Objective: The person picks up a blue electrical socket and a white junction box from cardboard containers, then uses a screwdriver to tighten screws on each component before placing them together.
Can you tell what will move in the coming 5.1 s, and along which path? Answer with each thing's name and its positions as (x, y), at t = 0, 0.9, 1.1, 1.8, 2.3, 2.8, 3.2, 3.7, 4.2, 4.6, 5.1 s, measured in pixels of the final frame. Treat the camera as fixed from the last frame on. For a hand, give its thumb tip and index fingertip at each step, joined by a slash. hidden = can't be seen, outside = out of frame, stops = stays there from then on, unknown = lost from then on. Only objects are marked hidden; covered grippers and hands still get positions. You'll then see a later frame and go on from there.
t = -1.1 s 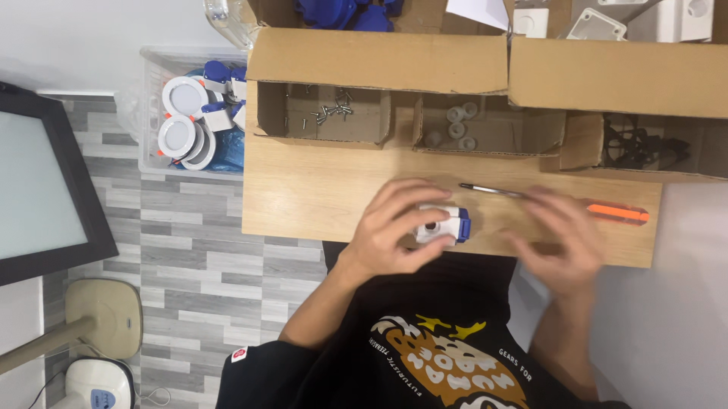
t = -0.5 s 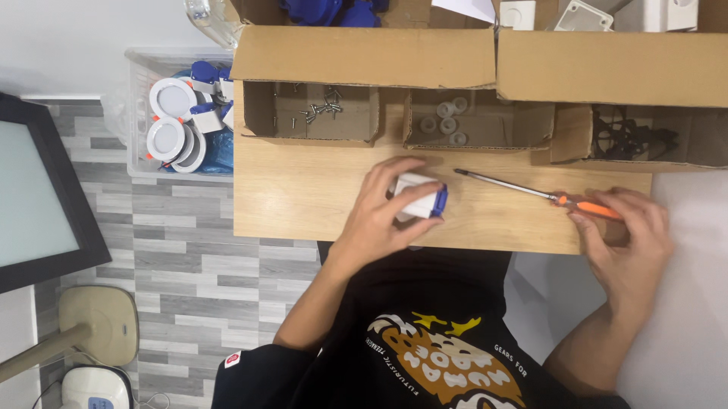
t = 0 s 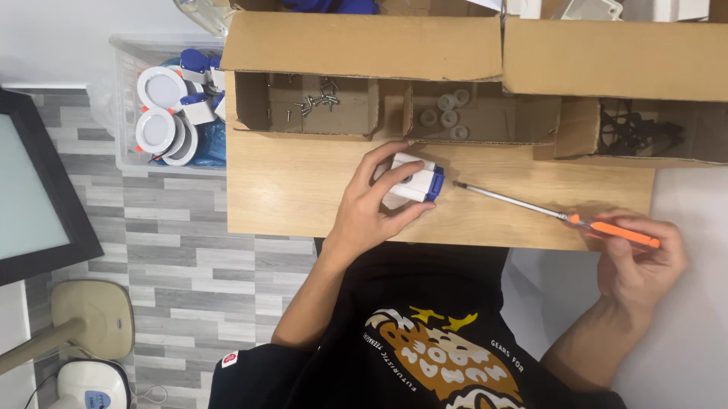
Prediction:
orange-handled screwdriver: (557, 215) (534, 220) (532, 222) stops
right hand: (612, 238)/(622, 225) (596, 240)/(599, 224) (595, 234)/(587, 225) (565, 246)/(584, 230) (577, 238)/(584, 228) (582, 228)/(575, 223) (571, 247)/(591, 233) (572, 241)/(580, 232) (581, 231)/(574, 225) (573, 243)/(584, 227) (575, 243)/(582, 235)

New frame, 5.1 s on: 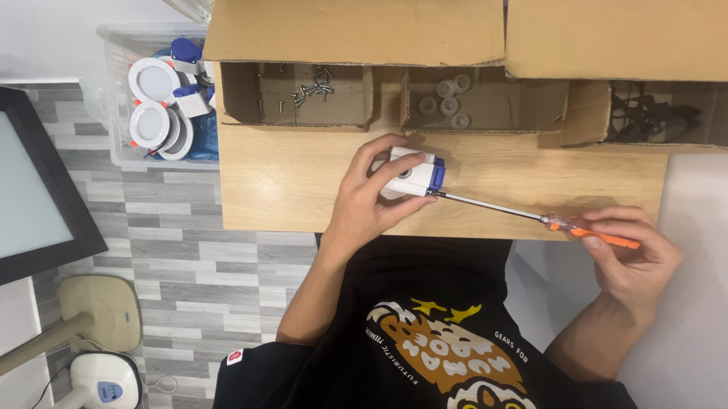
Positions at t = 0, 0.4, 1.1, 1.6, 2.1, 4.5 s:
orange-handled screwdriver: (540, 218) (539, 218) (540, 218) (539, 217) (540, 218) (552, 189)
right hand: (585, 234)/(593, 225) (599, 220)/(588, 215) (596, 222)/(591, 213) (590, 232)/(589, 211) (581, 240)/(594, 232) (601, 209)/(626, 206)

